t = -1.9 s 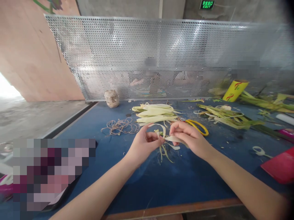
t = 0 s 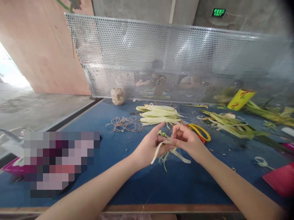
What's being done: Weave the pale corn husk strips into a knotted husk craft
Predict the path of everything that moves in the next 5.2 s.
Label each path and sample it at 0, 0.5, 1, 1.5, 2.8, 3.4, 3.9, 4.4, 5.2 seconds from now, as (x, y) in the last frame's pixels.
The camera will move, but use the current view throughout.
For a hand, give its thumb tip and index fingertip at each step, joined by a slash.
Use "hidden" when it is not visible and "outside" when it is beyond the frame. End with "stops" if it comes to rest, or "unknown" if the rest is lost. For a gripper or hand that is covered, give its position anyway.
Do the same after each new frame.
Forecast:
knotted pale corn husk strips: (170, 144) (168, 143) (170, 142) (170, 141) (168, 143) (167, 143) (166, 142) (167, 141) (166, 140)
left hand: (177, 147)/(166, 124) (173, 144)/(162, 124) (171, 138)/(164, 125) (170, 140)/(158, 122) (169, 144)/(161, 125) (171, 145)/(162, 126) (170, 144)/(162, 127) (169, 141)/(161, 128) (167, 138)/(161, 129)
right hand: (169, 138)/(175, 136) (167, 137)/(166, 136) (173, 134)/(175, 123) (173, 139)/(170, 132) (173, 147)/(170, 145) (173, 149)/(168, 145) (170, 148)/(166, 140) (173, 144)/(166, 136) (172, 142)/(170, 138)

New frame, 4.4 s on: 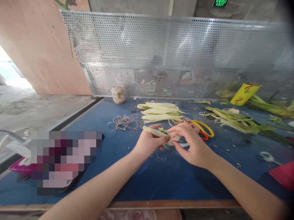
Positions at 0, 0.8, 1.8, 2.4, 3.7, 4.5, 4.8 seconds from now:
knotted pale corn husk strips: (169, 138) (168, 137) (165, 131) (168, 131) (176, 140) (171, 133) (168, 134)
left hand: (172, 137)/(163, 125) (169, 135)/(163, 126) (162, 125)/(163, 122) (166, 127)/(162, 119) (180, 140)/(168, 123) (174, 135)/(153, 110) (173, 135)/(153, 111)
right hand: (175, 141)/(169, 133) (175, 139)/(172, 135) (173, 143)/(179, 150) (180, 133)/(177, 132) (178, 129)/(182, 134) (173, 138)/(171, 134) (175, 134)/(174, 136)

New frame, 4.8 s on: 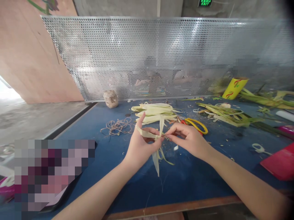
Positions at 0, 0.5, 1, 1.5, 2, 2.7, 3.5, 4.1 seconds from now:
knotted pale corn husk strips: (161, 137) (163, 137) (166, 137) (167, 133) (168, 134) (169, 134) (166, 135) (165, 136)
left hand: (165, 138)/(145, 114) (166, 138)/(145, 112) (160, 130)/(145, 113) (159, 128)/(143, 112) (165, 137)/(149, 117) (170, 142)/(163, 121) (157, 126)/(161, 122) (170, 139)/(155, 119)
right hand: (168, 136)/(167, 138) (166, 145)/(162, 135) (164, 140)/(159, 137) (165, 135)/(170, 138) (165, 138)/(168, 137) (172, 127)/(168, 134) (168, 134)/(169, 137) (168, 135)/(167, 135)

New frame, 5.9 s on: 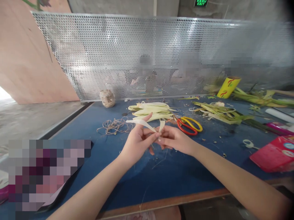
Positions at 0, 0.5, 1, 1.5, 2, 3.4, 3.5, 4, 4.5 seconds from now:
left hand: (161, 133)/(148, 112) (160, 133)/(147, 108) (165, 143)/(151, 112) (161, 135)/(148, 113) (158, 133)/(148, 113) (163, 139)/(157, 131) (162, 138)/(160, 135) (160, 135)/(156, 129) (164, 140)/(158, 131)
right hand: (157, 141)/(153, 136) (158, 136)/(156, 138) (159, 134)/(158, 134) (164, 127)/(163, 133) (158, 139)/(158, 139) (160, 131)/(162, 131) (160, 131)/(163, 132) (160, 135)/(163, 136) (159, 133)/(161, 136)

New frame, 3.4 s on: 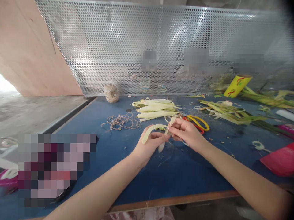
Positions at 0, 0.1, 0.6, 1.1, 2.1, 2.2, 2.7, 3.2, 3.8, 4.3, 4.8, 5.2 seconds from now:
left hand: (171, 136)/(164, 127) (169, 136)/(167, 132) (167, 132)/(163, 126) (172, 137)/(165, 128) (174, 137)/(161, 118) (175, 138)/(161, 118) (171, 133)/(158, 115) (169, 132)/(159, 115) (164, 126)/(159, 113) (162, 123)/(160, 112) (169, 130)/(159, 112) (172, 134)/(164, 115)
right hand: (167, 128)/(169, 129) (167, 128)/(170, 129) (168, 132)/(170, 133) (167, 130)/(168, 134) (169, 130)/(163, 130) (170, 130)/(164, 131) (168, 133)/(166, 129) (172, 131)/(168, 129) (170, 131)/(162, 131) (167, 135)/(160, 129) (170, 128)/(170, 130) (170, 129)/(170, 133)

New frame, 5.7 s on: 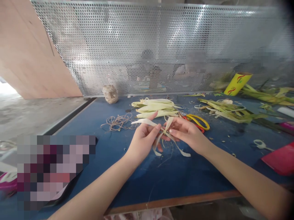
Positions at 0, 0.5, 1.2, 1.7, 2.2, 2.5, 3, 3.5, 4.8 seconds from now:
left hand: (164, 126)/(157, 113) (167, 131)/(153, 112) (163, 126)/(143, 110) (165, 132)/(151, 113) (165, 132)/(154, 116) (168, 130)/(159, 115) (167, 131)/(152, 112) (169, 133)/(152, 113) (166, 130)/(154, 114)
right hand: (168, 130)/(166, 129) (164, 136)/(161, 134) (165, 135)/(164, 133) (165, 137)/(162, 130) (167, 135)/(161, 122) (167, 130)/(164, 128) (168, 134)/(165, 136) (169, 133)/(169, 136) (171, 131)/(166, 127)

